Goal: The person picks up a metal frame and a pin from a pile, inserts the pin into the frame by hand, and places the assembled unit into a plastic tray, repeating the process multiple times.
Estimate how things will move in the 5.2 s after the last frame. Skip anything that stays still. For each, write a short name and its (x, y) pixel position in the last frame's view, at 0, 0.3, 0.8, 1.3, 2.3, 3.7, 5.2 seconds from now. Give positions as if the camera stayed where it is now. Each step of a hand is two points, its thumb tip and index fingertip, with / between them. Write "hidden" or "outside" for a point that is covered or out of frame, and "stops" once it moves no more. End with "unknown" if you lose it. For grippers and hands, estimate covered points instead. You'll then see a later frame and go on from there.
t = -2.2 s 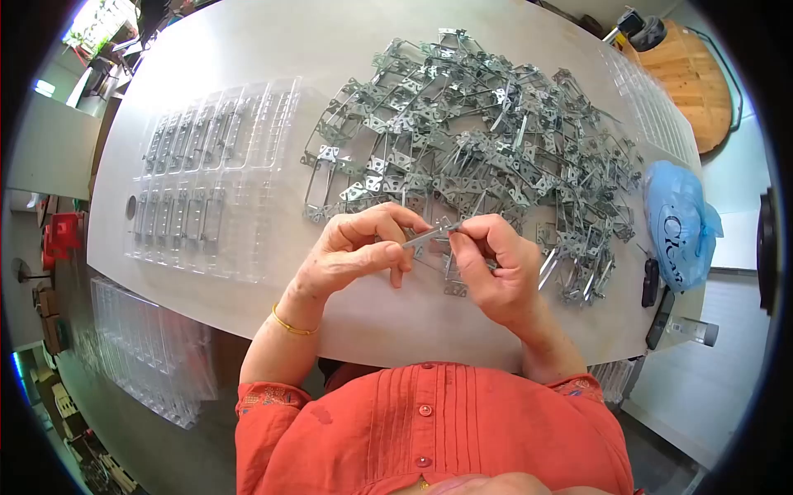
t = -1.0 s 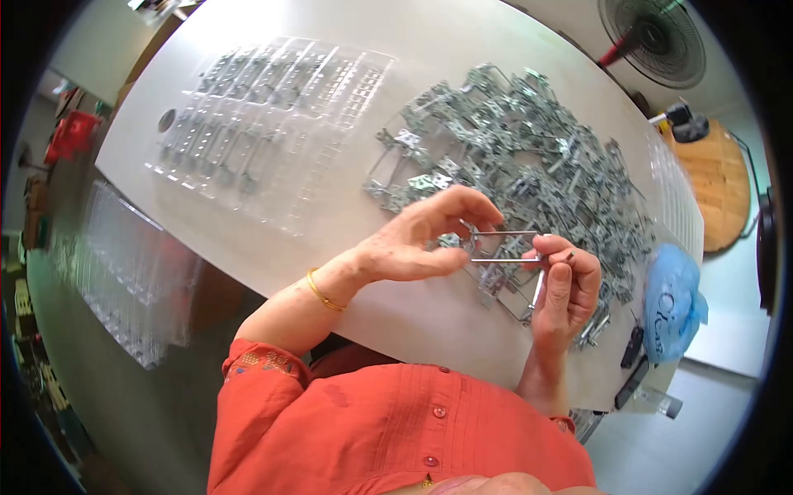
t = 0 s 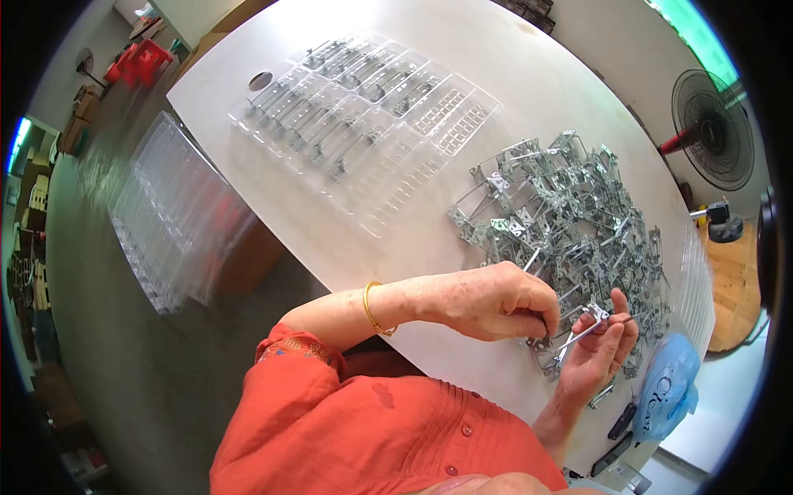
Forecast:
metal frame: (572, 328) (538, 271) (375, 170) (377, 173) (385, 168) stops
thin metal pin: (623, 321) (553, 329) (434, 333) (436, 327) (438, 326) hidden hidden
left hand: (539, 336)/(548, 333) (490, 290)/(504, 288) (344, 182)/(355, 173) (343, 181)/(359, 173) (377, 191)/(388, 182) (531, 254)/(484, 229) (447, 283)/(380, 221)
right hand: (622, 325)/(617, 316) (503, 340)/(505, 337) (424, 336)/(428, 330) (427, 331)/(431, 324) (428, 330)/(432, 323) (437, 319)/(443, 315) (425, 318)/(430, 313)

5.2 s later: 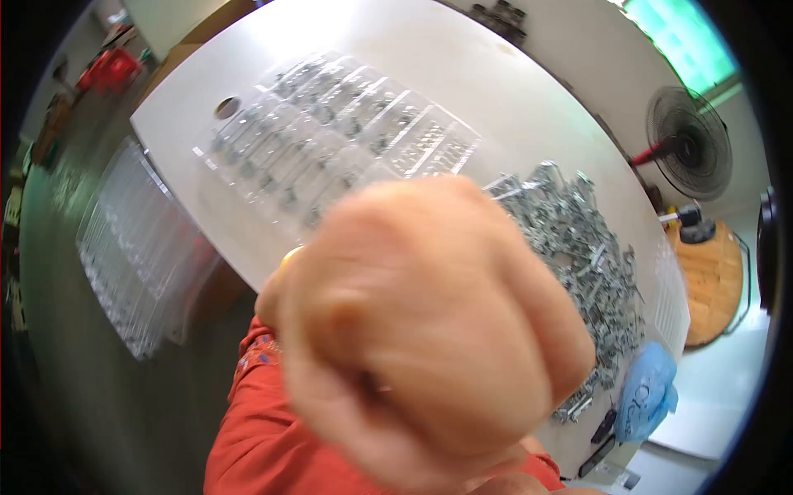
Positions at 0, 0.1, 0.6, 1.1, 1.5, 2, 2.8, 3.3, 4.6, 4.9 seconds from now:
thin metal pin: hidden hidden (418, 360) (418, 361) (418, 360) (419, 361) (416, 366) (418, 370) hidden (557, 376)
metal frame: hidden hidden hidden hidden hidden hidden hidden (567, 297) (495, 339) (502, 375)
left hand: (477, 449)/(416, 403) (499, 466)/(398, 418) (336, 491)/(303, 420) outside/(342, 409) (504, 443)/(421, 335) (531, 355)/(426, 305) (574, 305)/(574, 301) (549, 303)/(557, 304) (472, 345)/(481, 332) (478, 376)/(484, 370)
right hand: (410, 365)/(415, 360) (411, 362)/(418, 357) (410, 364)/(420, 357) (410, 366)/(419, 359) (411, 365)/(420, 360) (414, 365)/(424, 360) (416, 373)/(425, 368) (419, 377)/(425, 370) (515, 414)/(525, 407) (548, 378)/(562, 371)

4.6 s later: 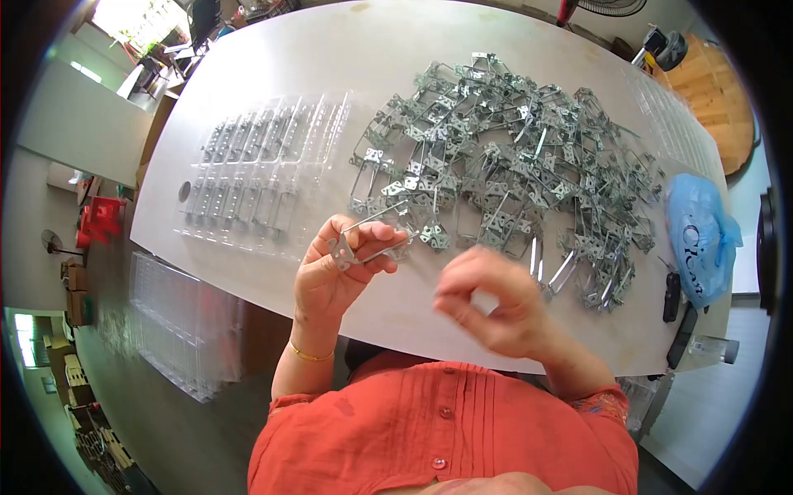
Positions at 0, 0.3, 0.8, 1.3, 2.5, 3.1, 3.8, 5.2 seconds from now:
thin metal pin: hidden (498, 251) (481, 251) (480, 250) (478, 253) (461, 264) (454, 273) (469, 264)
metal frame: (370, 239) (421, 274) (423, 271) (427, 273) (402, 267) (416, 276) (423, 299) (423, 273)
left hand: (342, 253)/(350, 238) (387, 283)/(394, 276) (395, 279)/(400, 274) (398, 282)/(407, 278) (364, 278)/(373, 275) (386, 285)/(389, 294) (399, 307)/(398, 313) (396, 284)/(401, 281)
right hand: (440, 311)/(443, 298) (488, 258)/(500, 242) (478, 256)/(485, 245) (477, 255)/(485, 242) (482, 265)/(480, 253) (473, 275)/(470, 268) (467, 276)/(451, 262) (474, 276)/(483, 264)

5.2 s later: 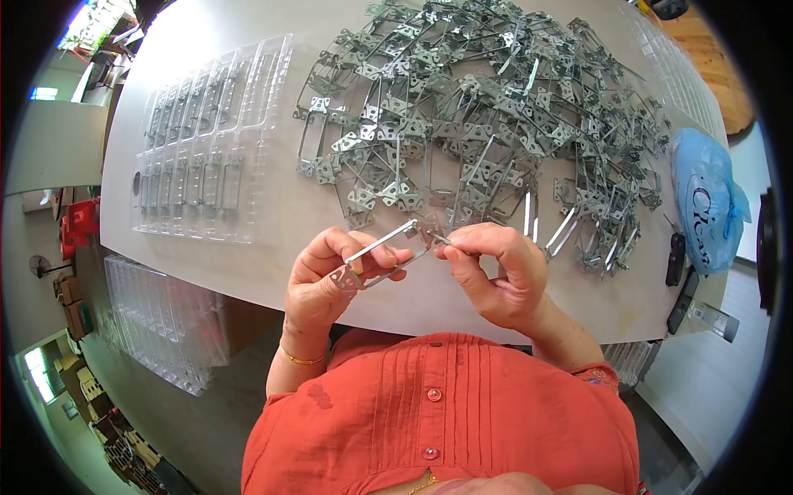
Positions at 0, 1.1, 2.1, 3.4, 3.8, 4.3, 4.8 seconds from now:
thin metal pin: (444, 240) (431, 255) (421, 265) (446, 244) stops
metal frame: (385, 255) (394, 269) (390, 236) (423, 288) stops
left hand: (350, 274)/(358, 266) (347, 263)/(373, 257) (381, 254)/(406, 201) (413, 286)/(451, 268) stops
right hand: (451, 253)/(462, 242) (445, 270)/(447, 261) (438, 267)/(439, 258) (458, 259)/(473, 249) stops

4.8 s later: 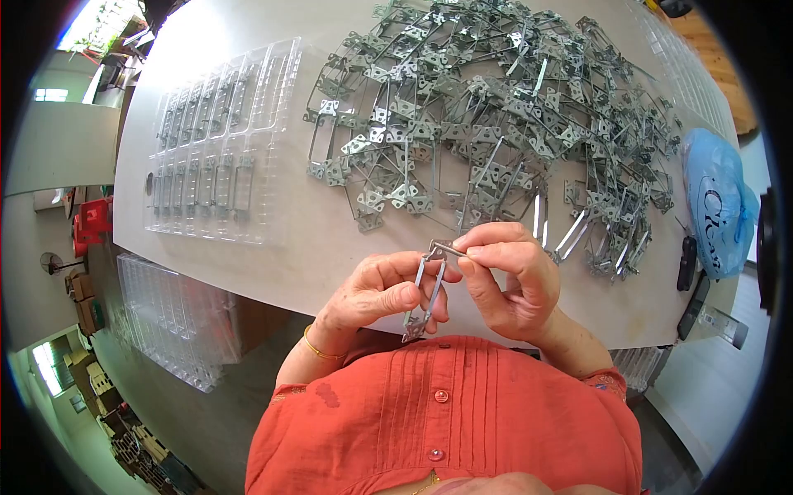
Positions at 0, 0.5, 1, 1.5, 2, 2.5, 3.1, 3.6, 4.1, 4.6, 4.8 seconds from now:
thin metal pin: (451, 250) (445, 254) (440, 250) (456, 245) (474, 239) (464, 249) (452, 270) (450, 247) (446, 255) (466, 228) (447, 254)
metal frame: (425, 292) (431, 298) (420, 263) (427, 269) (418, 280) (419, 284) (412, 308) (400, 282) (415, 267) (404, 261) (420, 261)
left hand: (416, 293)/(454, 272) (428, 303)/(459, 277) (433, 288)/(425, 247) (430, 288)/(430, 248) (406, 268)/(452, 261) (403, 280)/(451, 267) (388, 297)/(449, 304) (373, 276)/(436, 268) (426, 288)/(435, 251) (420, 284)/(413, 236) (429, 275)/(426, 228)
right hand: (462, 264)/(476, 254) (457, 272)/(471, 262) (447, 269)/(443, 249) (449, 262)/(455, 255) (479, 246)/(492, 231) (464, 256)/(474, 247) (457, 267)/(461, 262) (464, 258)/(465, 245) (458, 268)/(459, 255) (470, 248)/(466, 238) (453, 262)/(453, 255)

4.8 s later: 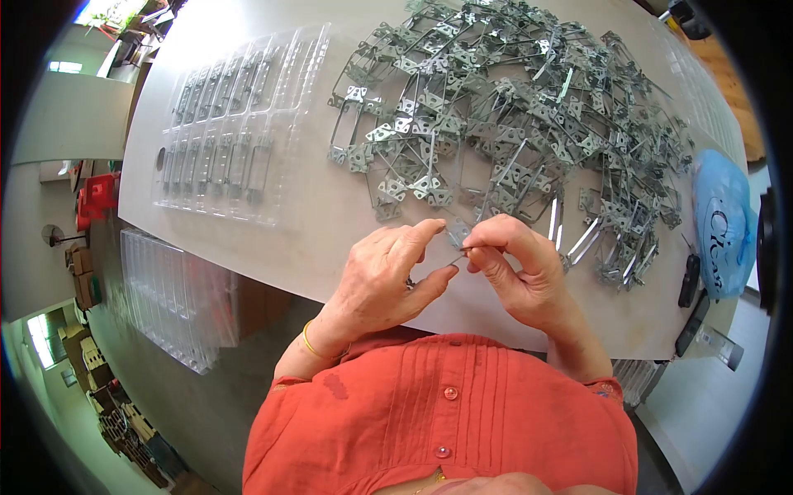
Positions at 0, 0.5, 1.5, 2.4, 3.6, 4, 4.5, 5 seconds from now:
thin metal pin: (468, 247) (483, 216) hidden (416, 285) stops
metal frame: (442, 251) (400, 256) (216, 103) (272, 64) stops
left hand: (446, 269)/(448, 221) (405, 249)/(405, 224) (216, 120)/(217, 120) (272, 88)/(269, 89) (342, 76)/(336, 71) (357, 99)/(341, 86) (363, 112)/(342, 90) (366, 116)/(353, 93)
right hand: (474, 256)/(474, 248) (492, 231)/(492, 226) (425, 284)/(426, 275) (422, 288)/(425, 280) stops

